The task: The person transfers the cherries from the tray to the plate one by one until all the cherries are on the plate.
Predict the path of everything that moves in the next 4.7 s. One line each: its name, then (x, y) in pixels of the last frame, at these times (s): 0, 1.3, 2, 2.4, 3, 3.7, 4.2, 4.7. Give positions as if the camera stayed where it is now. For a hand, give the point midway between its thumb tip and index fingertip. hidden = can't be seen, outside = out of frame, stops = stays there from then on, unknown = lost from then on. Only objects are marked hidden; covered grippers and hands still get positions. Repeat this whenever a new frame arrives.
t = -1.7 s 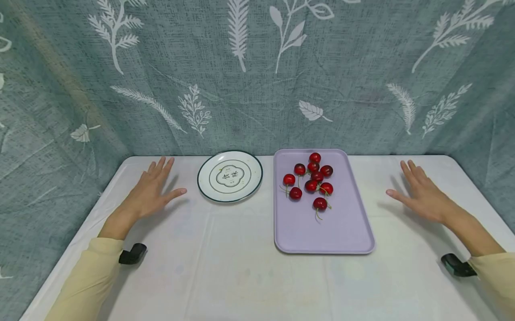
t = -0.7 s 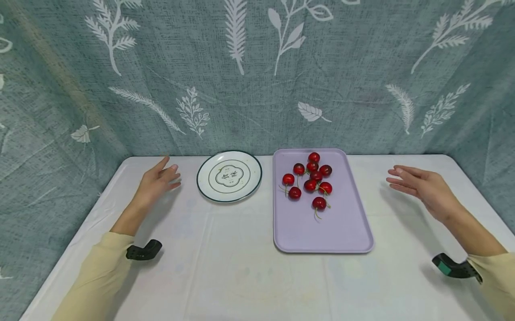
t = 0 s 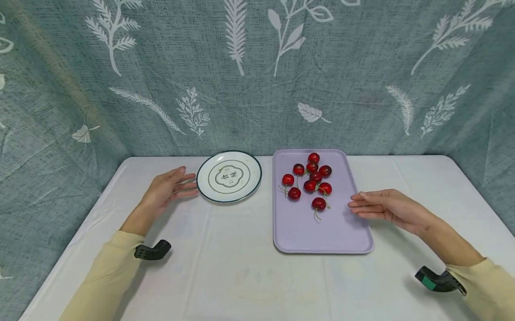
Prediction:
red cherry: (319, 204) (318, 207) (320, 207) (315, 198) (292, 175) (248, 159) (230, 155) (226, 159)
left hand: (177, 167) (189, 177) stops
right hand: (342, 197) (303, 222) (305, 222) (303, 212) (278, 193) (236, 178) (223, 169) (217, 169)

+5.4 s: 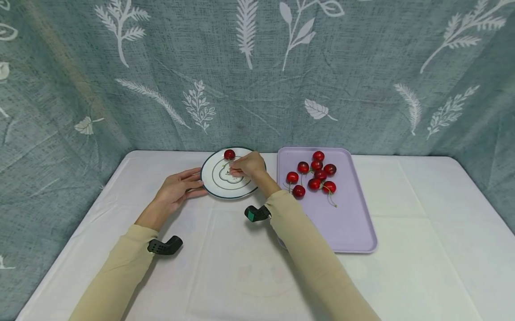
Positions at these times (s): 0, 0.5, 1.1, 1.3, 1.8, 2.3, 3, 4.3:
red cherry: (329, 187) (329, 187) (329, 187) (329, 187) (329, 187) (329, 187) (330, 187) (335, 159)
right hand: (222, 165) (227, 162) (246, 141) (256, 139) (295, 164) (316, 189) (319, 199) (333, 171)

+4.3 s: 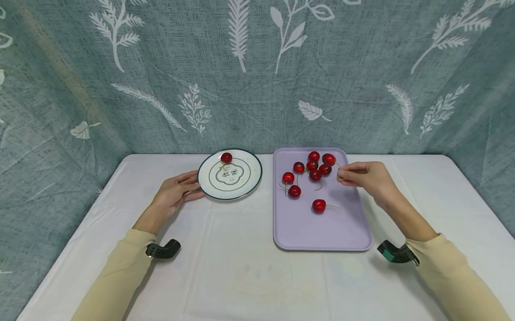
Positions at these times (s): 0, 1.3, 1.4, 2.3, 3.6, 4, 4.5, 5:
red cherry: (328, 160) (261, 149) (257, 149) (238, 157) stops
right hand: (327, 171) (257, 161) (252, 160) (230, 165) (230, 163) (236, 155) (251, 155) (270, 157)

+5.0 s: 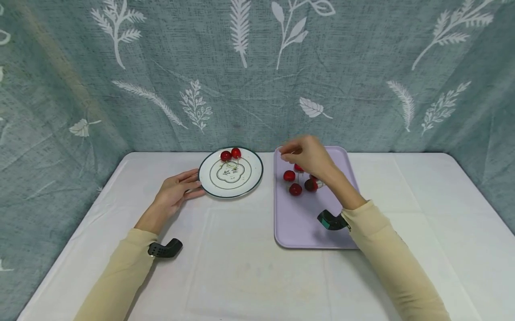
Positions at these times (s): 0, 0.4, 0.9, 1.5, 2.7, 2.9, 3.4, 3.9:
red cherry: (311, 185) (311, 185) (311, 185) (310, 186) (290, 162) (283, 152) (257, 142) (248, 148)
right hand: (271, 156) (286, 160) (309, 177) (310, 183) (291, 169) (282, 162) (254, 153) (243, 155)

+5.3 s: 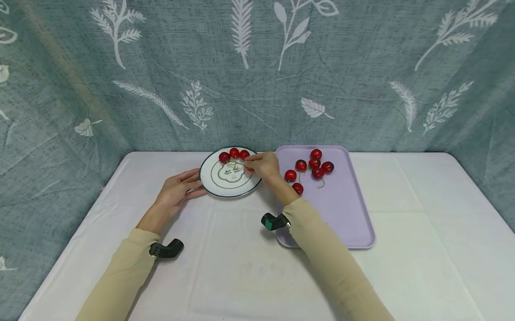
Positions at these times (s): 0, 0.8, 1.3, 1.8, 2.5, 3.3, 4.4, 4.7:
red cherry: (318, 173) (318, 173) (318, 173) (318, 173) (318, 173) (314, 169) (279, 150) (263, 154)
right hand: (236, 162) (256, 152) (295, 163) (315, 172) (311, 180) (309, 169) (275, 156) (258, 159)

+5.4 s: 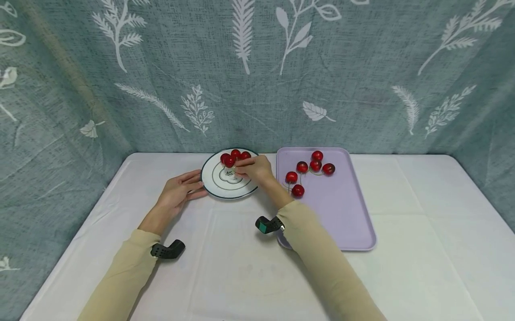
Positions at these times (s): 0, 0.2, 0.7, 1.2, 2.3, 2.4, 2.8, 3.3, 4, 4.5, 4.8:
red cherry: (229, 161) (224, 164) (219, 163) stops
red cherry: (328, 169) (328, 169) (328, 169) (328, 169) (328, 169) (328, 169) (328, 169) (328, 169) (330, 164) (327, 158) (319, 148)
right hand: (226, 166) (222, 169) (217, 168) (216, 168) (248, 162) (258, 159) (289, 162) (310, 172) (318, 171) (319, 165) (315, 157)

